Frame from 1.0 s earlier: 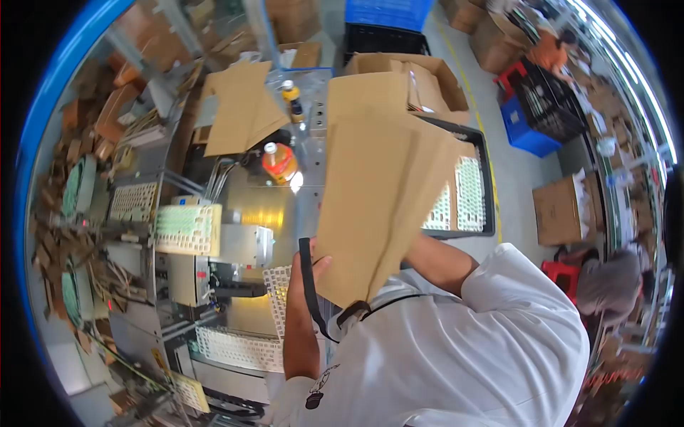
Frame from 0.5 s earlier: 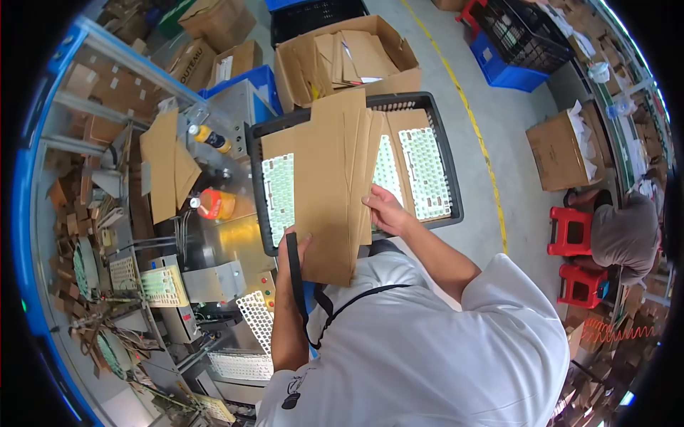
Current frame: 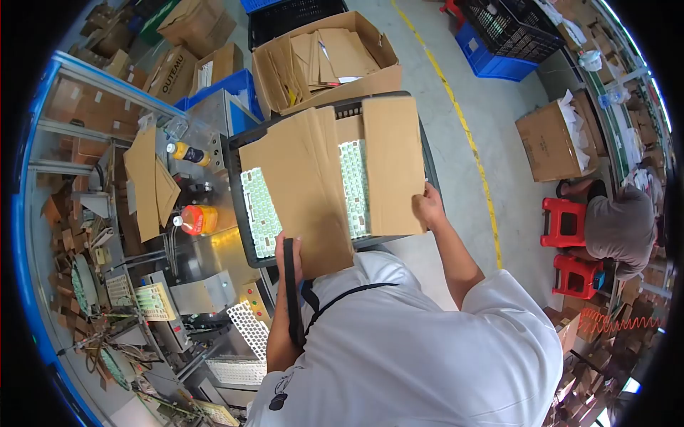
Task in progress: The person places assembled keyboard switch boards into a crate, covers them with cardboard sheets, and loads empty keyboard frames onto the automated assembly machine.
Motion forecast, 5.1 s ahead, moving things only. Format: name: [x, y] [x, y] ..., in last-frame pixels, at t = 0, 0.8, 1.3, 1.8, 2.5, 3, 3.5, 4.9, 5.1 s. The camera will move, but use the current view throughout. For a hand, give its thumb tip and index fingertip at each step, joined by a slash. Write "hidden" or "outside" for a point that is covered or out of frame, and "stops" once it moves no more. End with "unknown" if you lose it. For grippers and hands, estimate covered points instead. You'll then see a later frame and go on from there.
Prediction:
stack of brown cardboard sheets: [301, 192] [291, 210] [296, 212] [302, 194] [288, 197] [277, 195] [275, 192] [272, 208] [272, 208]
empty white keyboard frame: [250, 329] [250, 329] [250, 329] [250, 329] [250, 329] [250, 329] [250, 329] [257, 330] [268, 335]
left hand: [297, 238]/[294, 229] [290, 257]/[286, 254] [295, 256]/[291, 252] [295, 234]/[292, 227] [280, 228]/[276, 220] [290, 233]/[277, 210] [289, 217]/[273, 203] [271, 351]/[251, 350] [264, 356]/[254, 352]
right hand: [417, 198]/[412, 182] [379, 200]/[379, 183] [386, 213]/[383, 200] [353, 188]/[349, 190] [356, 211]/[356, 185] [321, 230]/[308, 206] [319, 236]/[307, 210] [361, 225]/[361, 212] [330, 268]/[326, 257]

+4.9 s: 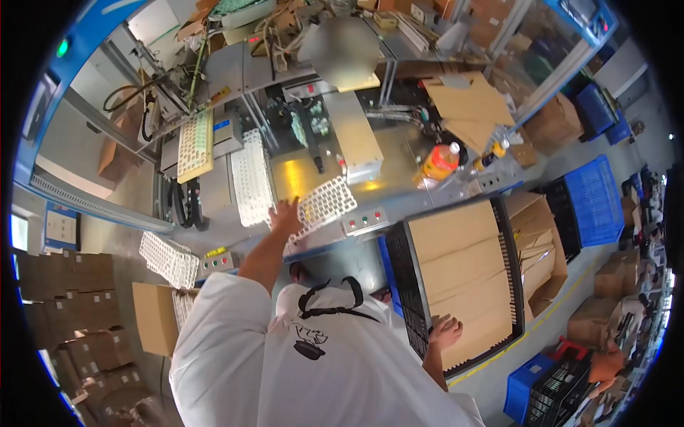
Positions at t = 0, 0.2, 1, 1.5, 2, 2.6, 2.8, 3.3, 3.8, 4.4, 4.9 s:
empty white keyboard frame: [322, 208] [316, 221] [310, 221] [314, 224] [273, 204] [277, 209] [273, 201] [239, 167] [251, 194] [270, 166] [351, 143]
keyboard board with green switches: [358, 84] [358, 84] [358, 84] [358, 84] [358, 84] [358, 84] [358, 84] [358, 84] [346, 146] [387, 201] [462, 232]
left hand: [298, 224]/[296, 198] [291, 215]/[292, 201] [267, 247]/[272, 238] [268, 243]/[272, 237] [270, 212]/[277, 201] [246, 202]/[250, 205] [240, 187]/[239, 182] [229, 190]/[234, 185] [232, 210]/[236, 219] [254, 187]/[251, 172] [328, 153]/[326, 139]
right hand: [446, 319]/[455, 317] [415, 299]/[429, 296] [305, 237]/[305, 246] [318, 248]/[321, 254] [297, 212]/[302, 211] [294, 172]/[295, 158] [296, 169]/[295, 159] [257, 169]/[250, 145] [305, 110]/[315, 92] [418, 153]/[390, 139] [467, 210]/[487, 217]

